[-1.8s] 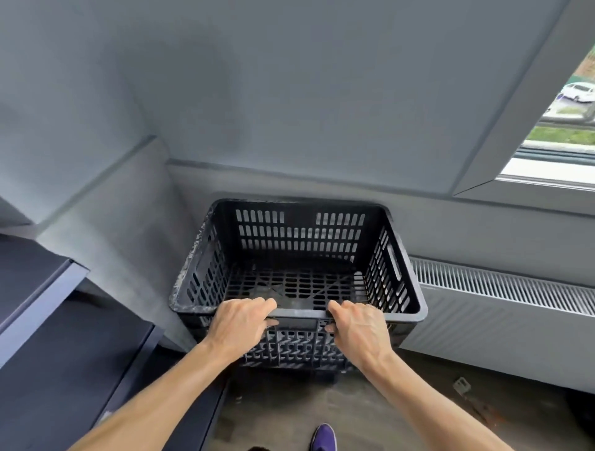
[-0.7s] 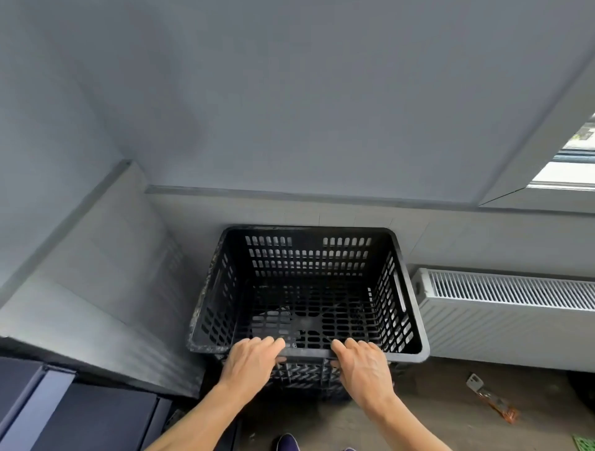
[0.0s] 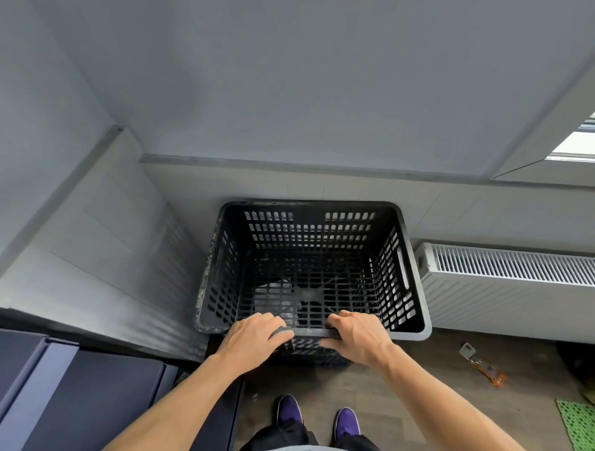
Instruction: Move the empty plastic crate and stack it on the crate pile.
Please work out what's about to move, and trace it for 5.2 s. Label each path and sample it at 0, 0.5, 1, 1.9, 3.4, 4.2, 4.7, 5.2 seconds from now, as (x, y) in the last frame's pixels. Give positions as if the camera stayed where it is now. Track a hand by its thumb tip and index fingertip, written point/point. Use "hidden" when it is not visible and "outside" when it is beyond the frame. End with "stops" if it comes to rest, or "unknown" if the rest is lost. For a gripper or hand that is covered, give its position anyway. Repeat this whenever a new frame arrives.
large black slotted crate: (311, 276) (315, 278) (315, 276) (302, 273) (305, 271) (301, 273) stops
left hand: (290, 330)/(285, 323) (212, 311)/(207, 278) (206, 317)/(194, 278) (191, 308)/(184, 308) (195, 303)/(189, 302) (268, 316)/(266, 310) (320, 334)/(309, 326) (324, 333)/(315, 328)
right hand: (318, 339)/(330, 319) (333, 339)/(326, 328) (315, 338)/(301, 323) (296, 329)/(276, 309) (334, 330)/(327, 320) (325, 339)/(328, 329) (360, 337)/(368, 332) (359, 336)/(368, 334)

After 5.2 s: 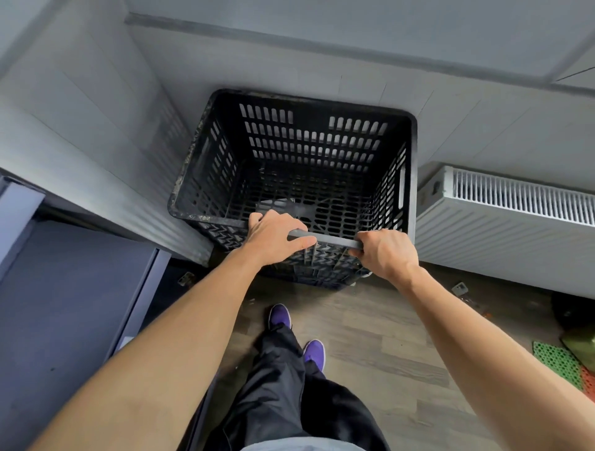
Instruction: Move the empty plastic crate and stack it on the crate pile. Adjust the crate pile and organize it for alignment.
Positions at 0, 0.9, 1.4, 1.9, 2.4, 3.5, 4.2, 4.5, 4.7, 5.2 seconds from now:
large black slotted crate: (299, 179) (298, 182) (297, 190) (297, 190) (297, 190) (294, 216) (289, 218) (290, 218) (290, 220) (293, 226)
left hand: (315, 236)/(307, 232) (309, 238)/(297, 223) (262, 301)/(260, 275) (239, 409)/(244, 379) (237, 424)/(240, 392) (329, 281)/(326, 269) (332, 275)/(329, 270) stops
right hand: (351, 246)/(361, 245) (357, 272)/(359, 236) (339, 306)/(346, 262) (314, 423)/(320, 384) (301, 441)/(306, 400) (362, 284)/(371, 280) (361, 272)/(371, 270) (362, 270)/(373, 265) stops

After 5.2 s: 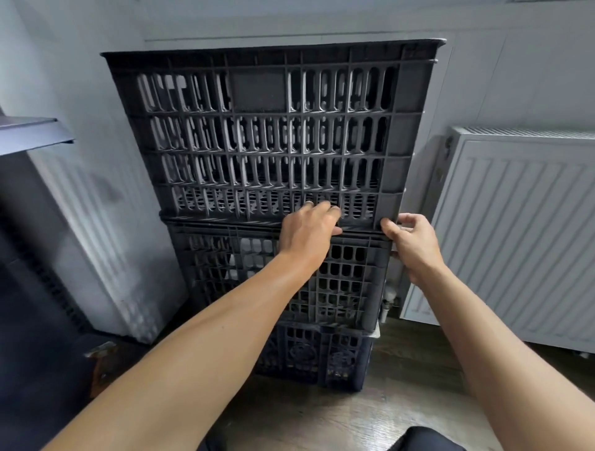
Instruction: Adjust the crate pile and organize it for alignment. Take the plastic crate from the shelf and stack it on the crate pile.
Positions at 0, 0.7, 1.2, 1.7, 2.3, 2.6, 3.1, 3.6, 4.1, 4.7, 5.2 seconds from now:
large black slotted crate: (271, 135) (271, 138) outside stops
left hand: (335, 225)/(331, 220) (340, 229)/(329, 228) (328, 254)/(325, 225) (296, 313)/(295, 316) (70, 448)/(72, 416) outside unknown
right hand: (380, 216)/(391, 218) (384, 219)/(397, 219) (374, 262)/(403, 231) (297, 319)/(294, 316) (77, 432)/(60, 432) outside outside outside outside outside unknown

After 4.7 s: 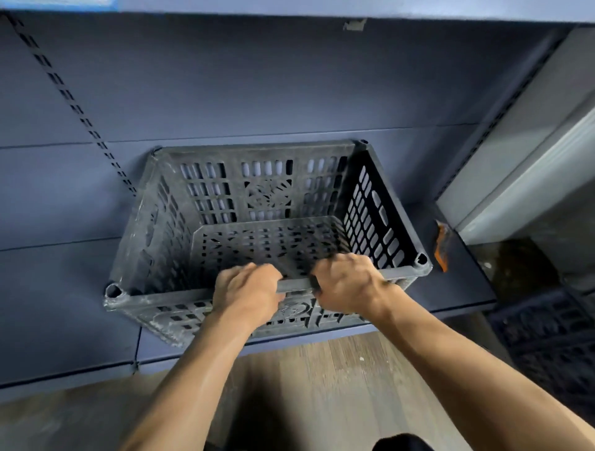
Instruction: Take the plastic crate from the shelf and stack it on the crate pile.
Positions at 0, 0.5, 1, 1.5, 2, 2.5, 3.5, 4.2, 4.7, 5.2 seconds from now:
dark crate with round emblem and corner posts: (268, 242) (334, 311) outside hidden hidden hidden hidden hidden hidden hidden
left hand: (282, 285)/(275, 286) (296, 425)/(335, 397) unknown
right hand: (317, 279)/(317, 274) outside unknown

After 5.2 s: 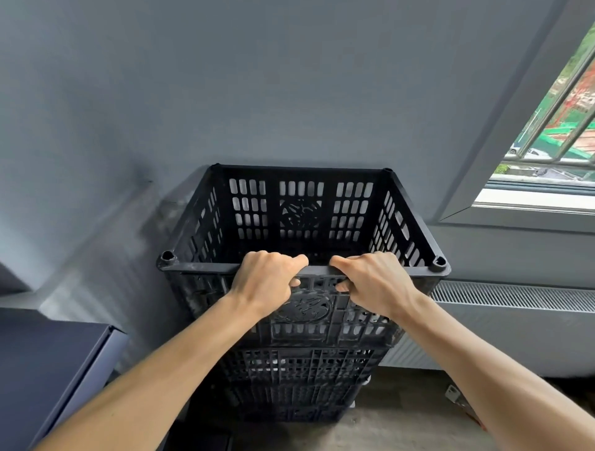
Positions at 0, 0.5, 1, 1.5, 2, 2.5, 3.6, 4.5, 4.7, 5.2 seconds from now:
left hand: (293, 272)/(291, 273) (295, 267)/(298, 261) (288, 278)/(263, 275) (294, 276)/(268, 271) (289, 267)/(270, 259) (293, 270)/(274, 268) (287, 277)/(272, 276) (289, 274)/(277, 264) (288, 273)/(274, 270) (289, 273)/(268, 270)
right hand: (336, 278)/(334, 261) (331, 277)/(335, 260) (330, 282)/(349, 272) (339, 279)/(360, 271) (332, 273)/(355, 263) (337, 278)/(357, 268) (332, 284)/(354, 276) stops

